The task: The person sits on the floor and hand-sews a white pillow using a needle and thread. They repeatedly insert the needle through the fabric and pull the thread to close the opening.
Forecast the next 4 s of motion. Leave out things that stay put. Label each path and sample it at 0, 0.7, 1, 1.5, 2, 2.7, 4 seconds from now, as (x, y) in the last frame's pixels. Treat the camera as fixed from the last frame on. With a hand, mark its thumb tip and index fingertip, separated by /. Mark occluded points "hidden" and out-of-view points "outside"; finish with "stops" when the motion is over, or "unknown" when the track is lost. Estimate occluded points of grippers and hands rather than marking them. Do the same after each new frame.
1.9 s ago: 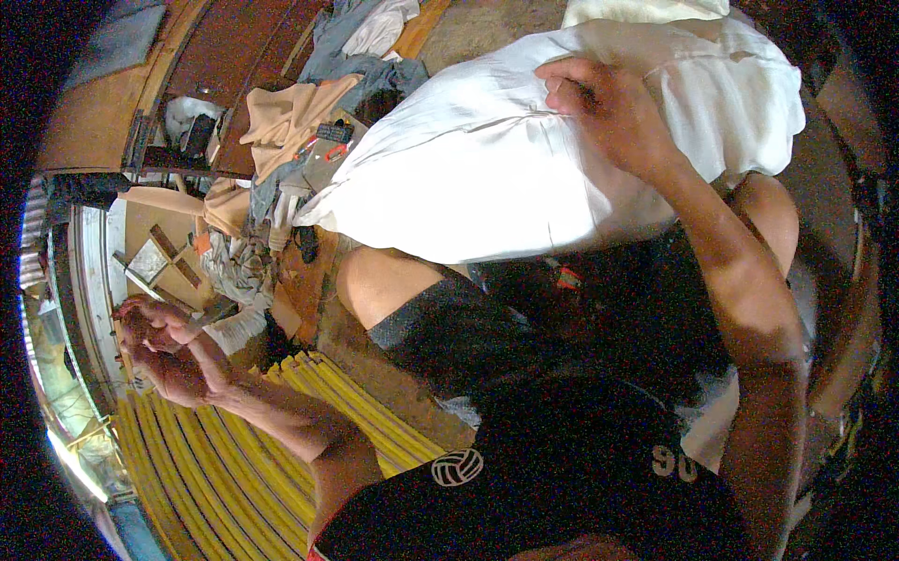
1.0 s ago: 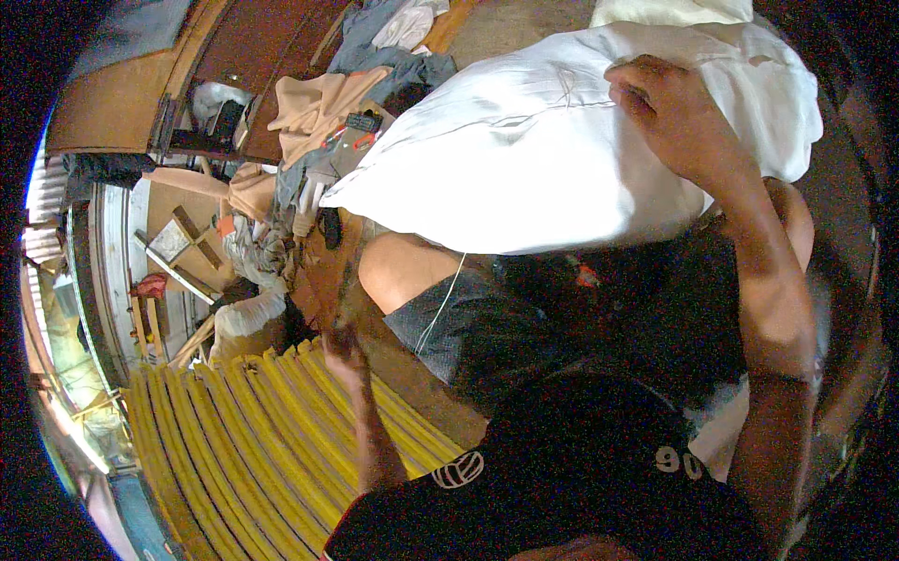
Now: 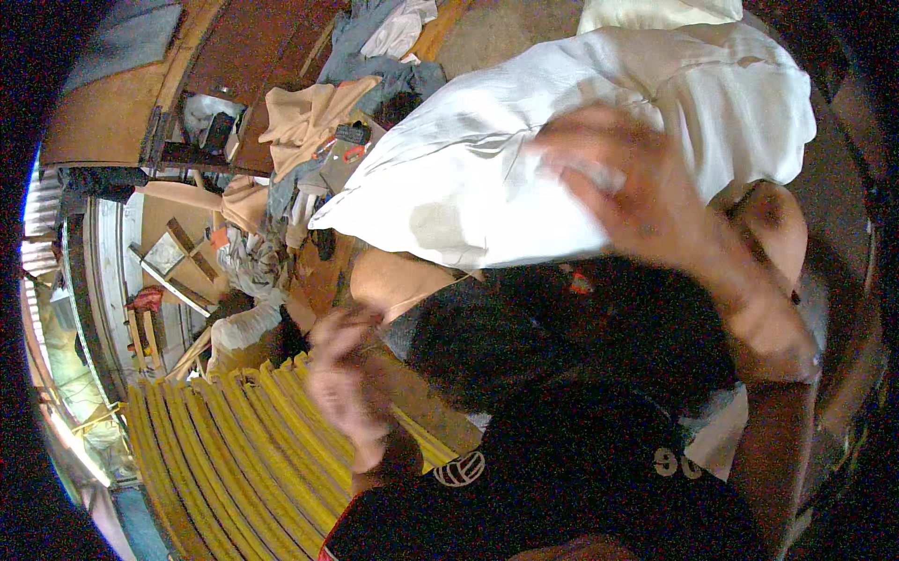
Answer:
sewing needle with thread: (368, 323) (508, 212) (536, 111) (543, 121) (510, 120) (527, 106) (526, 117)
left hand: (330, 371)/(349, 319) (478, 223)/(494, 192) (448, 85)/(465, 78) (495, 152)/(495, 137) (490, 139)/(492, 116) (484, 136)/(483, 129) (501, 160)/(498, 152)
right hand: (557, 177)/(549, 158) (529, 214)/(519, 203) (557, 121)/(538, 107) (568, 121)/(563, 111) (529, 117)/(523, 115) (555, 101)/(548, 104) (555, 89)/(545, 104)

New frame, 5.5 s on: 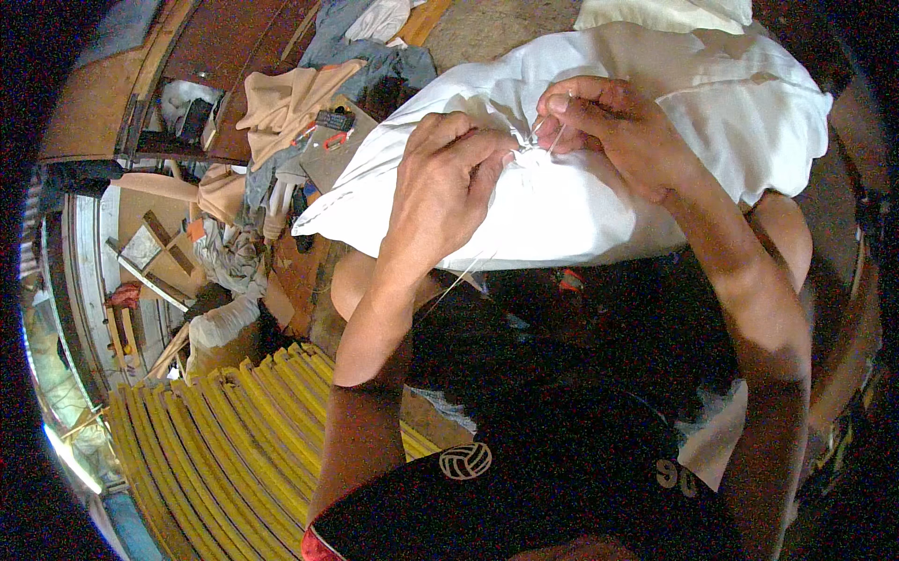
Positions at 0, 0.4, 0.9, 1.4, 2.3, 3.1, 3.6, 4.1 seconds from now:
sewing needle with thread: (534, 129) (527, 130) (193, 296) (206, 404) (346, 260) (238, 346) (258, 358) (430, 343)
left hand: (501, 158)/(505, 148) (510, 163)/(505, 145) (197, 334)/(204, 316) (193, 393)/(187, 400) (376, 260)/(355, 247) (232, 340)/(243, 344) (252, 358)/(248, 348) (413, 372)/(424, 367)
right hand: (557, 102)/(541, 114) (545, 106)/(529, 114) (559, 99)/(552, 84) (559, 131)/(545, 115) (572, 133)/(570, 119) (577, 143)/(576, 128) (583, 149)/(586, 138) (492, 301)/(450, 281)

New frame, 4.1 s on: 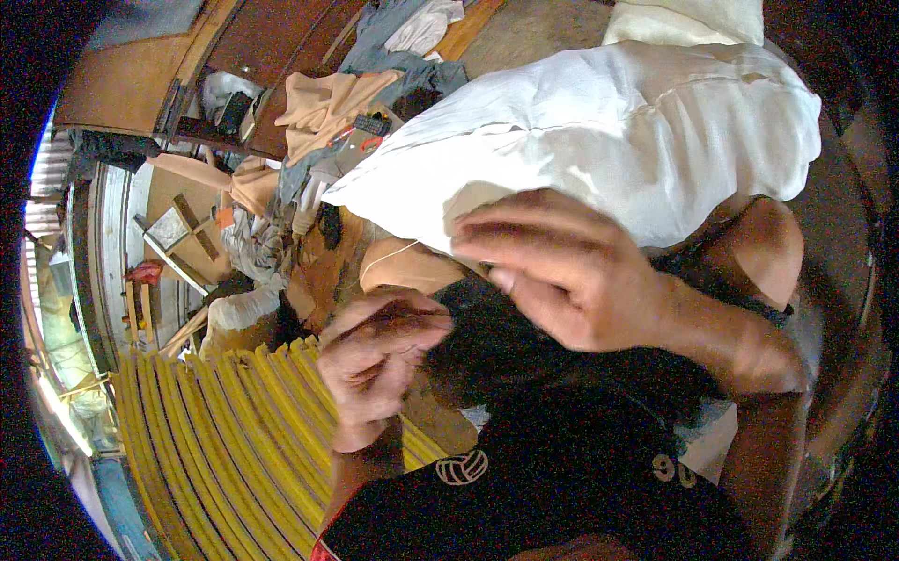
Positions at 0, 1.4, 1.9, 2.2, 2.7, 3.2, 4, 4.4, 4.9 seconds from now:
sewing needle with thread: (447, 309) outside (556, 108) (545, 110) (540, 118) (530, 126) (544, 109) (541, 114) (536, 116)
left hand: (428, 335)/(439, 330) (491, 90)/(492, 78) (520, 144)/(517, 132) (512, 134)/(512, 123) (502, 141)/(502, 129) (503, 140)/(501, 131) (517, 152)/(513, 130) (509, 143)/(503, 132) (503, 153)/(499, 144)
right hand: (504, 272)/(469, 247) outside (588, 98)/(577, 99) (575, 105)/(565, 104) (570, 113)/(555, 114) (562, 118)/(546, 125) (567, 92)/(556, 99) (568, 96)/(556, 108) (565, 100)/(553, 110)

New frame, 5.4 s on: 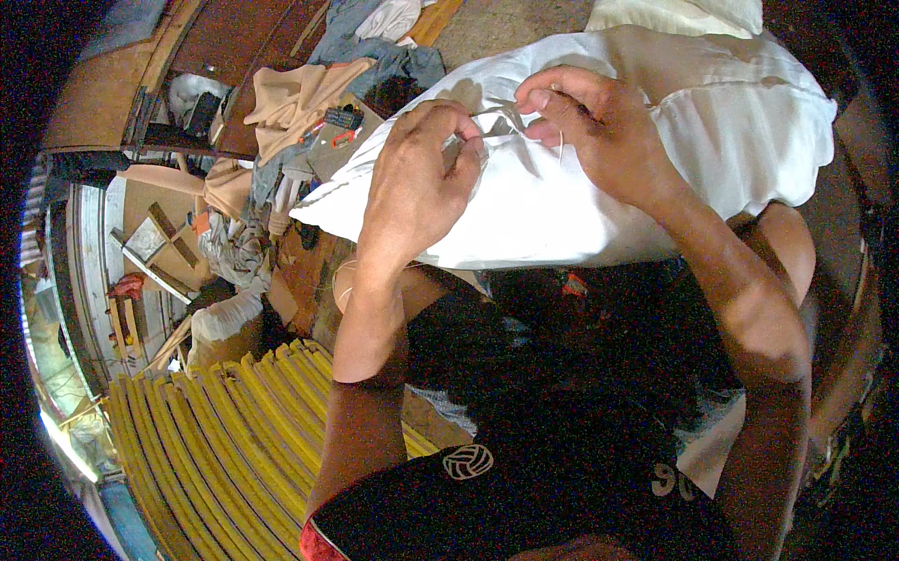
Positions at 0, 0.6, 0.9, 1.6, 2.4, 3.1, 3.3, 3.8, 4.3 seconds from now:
white pillow: (570, 156) (570, 156) (569, 157) (569, 158) (572, 157) (579, 153) (580, 153) (570, 128) (571, 124)
sewing needle with thread: (511, 111) (515, 121) (516, 120) (517, 128) (519, 132) (517, 127) (513, 126) (145, 280) (206, 375)
left hand: (476, 143)/(465, 135) (484, 149)/(478, 136) (483, 146)/(479, 136) (491, 150)/(495, 141) (500, 146)/(500, 140) (498, 145)/(493, 131) (501, 145)/(495, 132) (155, 298)/(156, 281) (203, 368)/(187, 361)
right hand: (538, 95)/(524, 97) (536, 89)/(522, 101) (538, 90)/(524, 101) (534, 95)/(523, 109) (543, 104)/(529, 111) (544, 107)/(526, 101) (542, 105)/(526, 102) (555, 73)/(543, 67) (539, 75)/(536, 70)

